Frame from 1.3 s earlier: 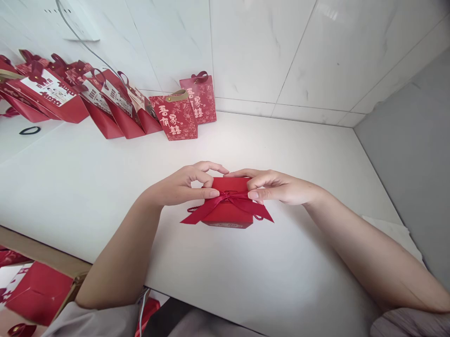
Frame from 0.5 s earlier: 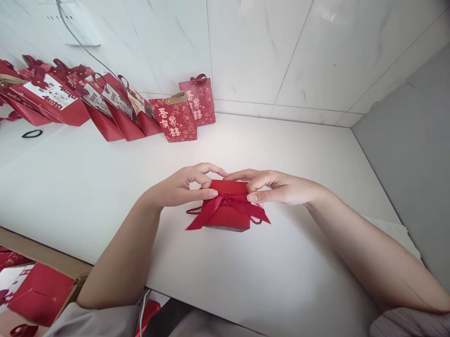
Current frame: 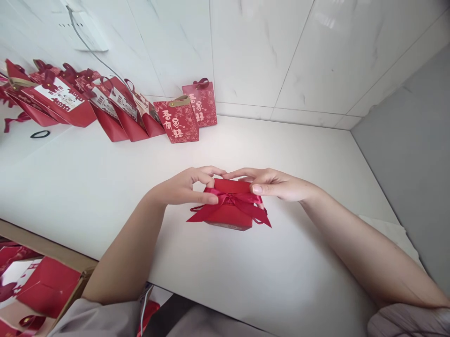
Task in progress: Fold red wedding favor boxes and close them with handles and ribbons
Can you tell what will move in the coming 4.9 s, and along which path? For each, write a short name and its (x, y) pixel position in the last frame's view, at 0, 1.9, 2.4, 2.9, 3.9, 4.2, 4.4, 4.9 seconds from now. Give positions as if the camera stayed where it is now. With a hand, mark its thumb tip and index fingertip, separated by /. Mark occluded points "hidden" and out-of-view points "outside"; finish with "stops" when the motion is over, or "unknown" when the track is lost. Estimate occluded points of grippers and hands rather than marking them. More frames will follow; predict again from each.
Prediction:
red gift box with ribbon bow: (230, 203) (230, 163) (232, 170) (235, 166) (234, 149) (236, 146) (238, 142) (229, 154)
left hand: (220, 200)/(205, 202) (229, 184)/(220, 146) unknown
right hand: (251, 189)/(256, 208) (239, 190)/(249, 144) (241, 183)/(249, 143) (241, 179)/(249, 141) (251, 163)/(250, 139) (248, 163)/(243, 145) (246, 166)/(257, 136) (244, 168)/(242, 148)

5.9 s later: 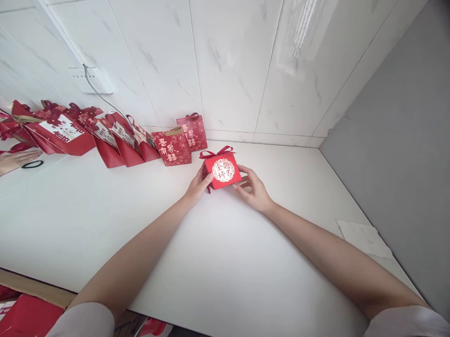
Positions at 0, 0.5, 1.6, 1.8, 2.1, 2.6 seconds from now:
red gift box with ribbon bow: (222, 170) (212, 167) (210, 165) (216, 169) (218, 173) (222, 185)
left hand: (213, 173)/(214, 162) (193, 161)/(211, 165) (195, 166)/(216, 168) (199, 169)/(210, 168) (208, 177)/(205, 161) (190, 165)/(199, 166)
right hand: (234, 186)/(236, 166) (233, 192)/(231, 169) (234, 189)/(229, 179) (237, 187)/(233, 174) (234, 187)/(232, 173) (259, 166)/(250, 168)

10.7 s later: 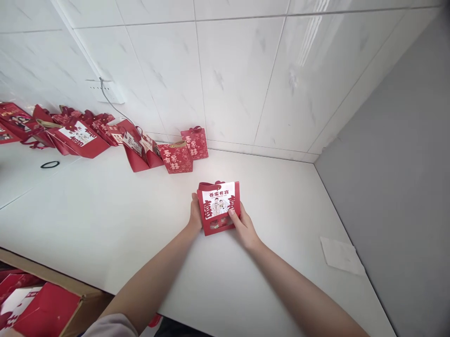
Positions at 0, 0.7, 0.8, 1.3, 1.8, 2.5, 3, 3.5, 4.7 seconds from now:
red favor box with white label and handle: (219, 207) (220, 198) (220, 198) (223, 194) (224, 190) (223, 185) (231, 184) (218, 180) (210, 175)
right hand: (230, 210)/(227, 198) (226, 212)/(229, 193) (225, 212)/(229, 193) (229, 203)/(230, 196) (227, 201)/(234, 189) (230, 196)/(229, 192) (238, 196)/(241, 184) (225, 208)/(228, 191) (227, 205)/(223, 196)

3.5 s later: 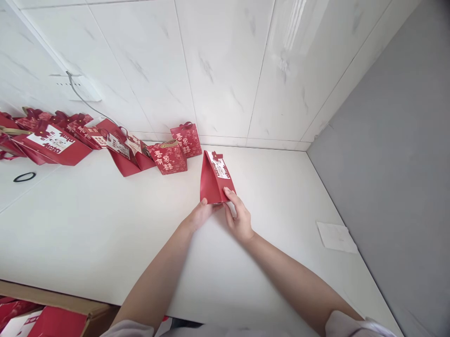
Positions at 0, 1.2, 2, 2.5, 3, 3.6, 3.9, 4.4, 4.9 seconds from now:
red favor box with white label and handle: (216, 179) (207, 174) (216, 188) (216, 203) (216, 211) (224, 197) (226, 194) (233, 207) (221, 219)
left hand: (205, 195)/(224, 186) (192, 186)/(214, 181) (216, 193)/(205, 180) (181, 192)/(192, 186) (229, 218)/(211, 182) (238, 212)/(208, 183) (239, 214)/(209, 185) (226, 209)/(221, 195) (219, 209)/(218, 206)
right hand: (226, 207)/(228, 191) (228, 204)/(223, 194) (225, 199)/(228, 183) (236, 199)/(237, 187) (211, 190)/(216, 168) (236, 184)/(231, 168) (232, 198)/(232, 199) (242, 198)/(238, 199) (227, 208)/(224, 213)

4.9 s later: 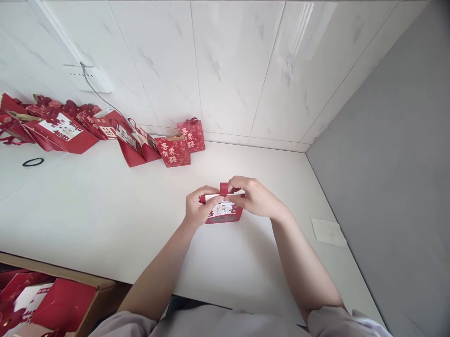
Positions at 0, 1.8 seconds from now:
red favor box with white label and handle: (223, 207) (214, 184)
left hand: (221, 198)/(220, 195) (230, 206)/(206, 173)
right hand: (229, 196)/(226, 200) (230, 197)/(221, 191)

